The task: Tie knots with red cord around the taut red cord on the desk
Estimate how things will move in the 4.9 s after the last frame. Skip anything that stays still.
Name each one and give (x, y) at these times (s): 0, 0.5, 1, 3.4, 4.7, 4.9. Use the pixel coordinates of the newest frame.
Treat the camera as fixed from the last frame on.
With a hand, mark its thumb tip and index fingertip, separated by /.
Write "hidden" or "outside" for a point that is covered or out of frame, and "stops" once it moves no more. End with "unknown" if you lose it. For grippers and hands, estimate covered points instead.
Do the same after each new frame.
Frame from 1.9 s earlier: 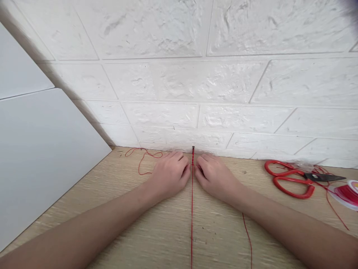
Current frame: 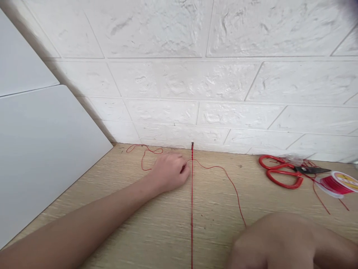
left hand: (186, 166)/(181, 172) (190, 164)/(180, 174) (207, 193)/(197, 198) (183, 159)/(186, 169) (187, 158)/(187, 169) (186, 158)/(185, 168)
right hand: outside/(237, 268) (209, 161)/(211, 169) (198, 176)/(207, 194) unknown

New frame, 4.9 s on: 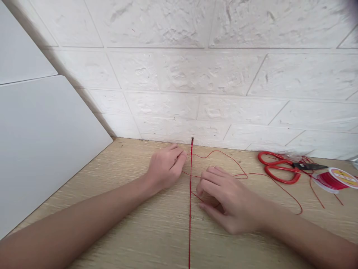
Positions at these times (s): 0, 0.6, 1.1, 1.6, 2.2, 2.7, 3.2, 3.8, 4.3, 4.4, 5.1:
red knotting cord: (197, 157) (197, 157) (197, 156) (197, 157) (197, 157) (192, 160) stops
left hand: (185, 153)/(185, 163) (187, 153)/(181, 165) (187, 154)/(181, 165) (184, 166)/(187, 168) (190, 166)/(187, 169) (177, 138)/(173, 143) (174, 139)/(174, 140) (175, 162)/(174, 160) (175, 150)/(174, 153) (175, 149)/(176, 152) (169, 143)/(171, 144)
right hand: (206, 204)/(208, 204) (209, 195)/(200, 193) (207, 195)/(196, 192) (202, 192)/(192, 183) (202, 191)/(192, 182) (202, 191)/(193, 184) (203, 191)/(192, 182) (204, 186)/(204, 188) (209, 187)/(210, 190) stops

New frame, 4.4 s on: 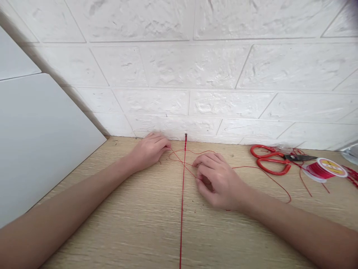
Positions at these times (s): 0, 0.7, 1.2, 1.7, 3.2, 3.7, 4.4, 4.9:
left hand: (168, 146)/(170, 149) (162, 140)/(164, 141) (170, 155)/(175, 149) (168, 147)/(166, 149) (166, 146)/(164, 148) (170, 154)/(169, 155) (169, 153)/(167, 155) (173, 156)/(178, 150)
right hand: (202, 181)/(202, 184) (200, 180)/(202, 183) (199, 180)/(201, 182) (199, 179)/(200, 182) (199, 178)/(198, 180) (202, 175)/(200, 172) (203, 169)/(205, 172) (202, 172)/(195, 168)

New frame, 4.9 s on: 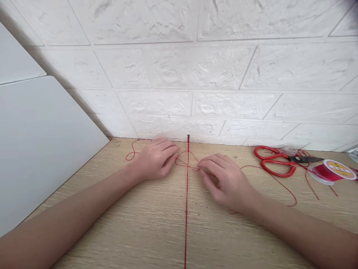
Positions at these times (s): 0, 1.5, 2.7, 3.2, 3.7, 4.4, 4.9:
red knotting cord: (187, 160) (189, 155) (188, 155) (189, 154) stops
left hand: (176, 157)/(181, 152) (183, 174)/(177, 155) (186, 179)/(190, 157) (187, 179)/(190, 155) (182, 155)/(185, 154) stops
right hand: (205, 174)/(198, 170) (197, 183)/(200, 159) (195, 187)/(191, 161) (194, 186)/(191, 163) (192, 157)/(191, 154) stops

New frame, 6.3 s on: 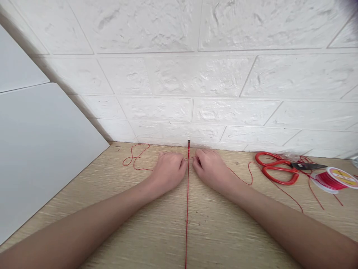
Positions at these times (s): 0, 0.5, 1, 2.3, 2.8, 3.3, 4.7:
red knotting cord: (189, 158) (189, 157) (192, 159) (204, 171) (197, 166) (196, 164) (194, 168)
left hand: (183, 161)/(180, 171) (188, 160)/(179, 175) (197, 189)/(190, 197) (180, 160)/(187, 173) (180, 170)/(189, 174) (177, 160)/(186, 166) (179, 160)/(187, 166)
right hand: (197, 159)/(197, 165) (197, 157)/(198, 157) (191, 168)/(202, 178) unknown

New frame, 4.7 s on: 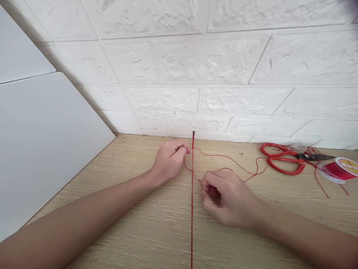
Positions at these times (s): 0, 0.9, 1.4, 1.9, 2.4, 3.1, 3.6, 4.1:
left hand: (184, 150)/(191, 155) (187, 159)/(194, 160) (192, 163)/(196, 164) (197, 167)/(197, 167) (195, 161)/(194, 164) (178, 130)/(173, 134) (160, 107)/(157, 106) (148, 138)/(143, 135)
right hand: (210, 199)/(210, 199) (206, 177)/(206, 180) (205, 174)/(206, 178) (206, 172)/(206, 175) (206, 173)/(207, 176) (207, 173)/(208, 176) stops

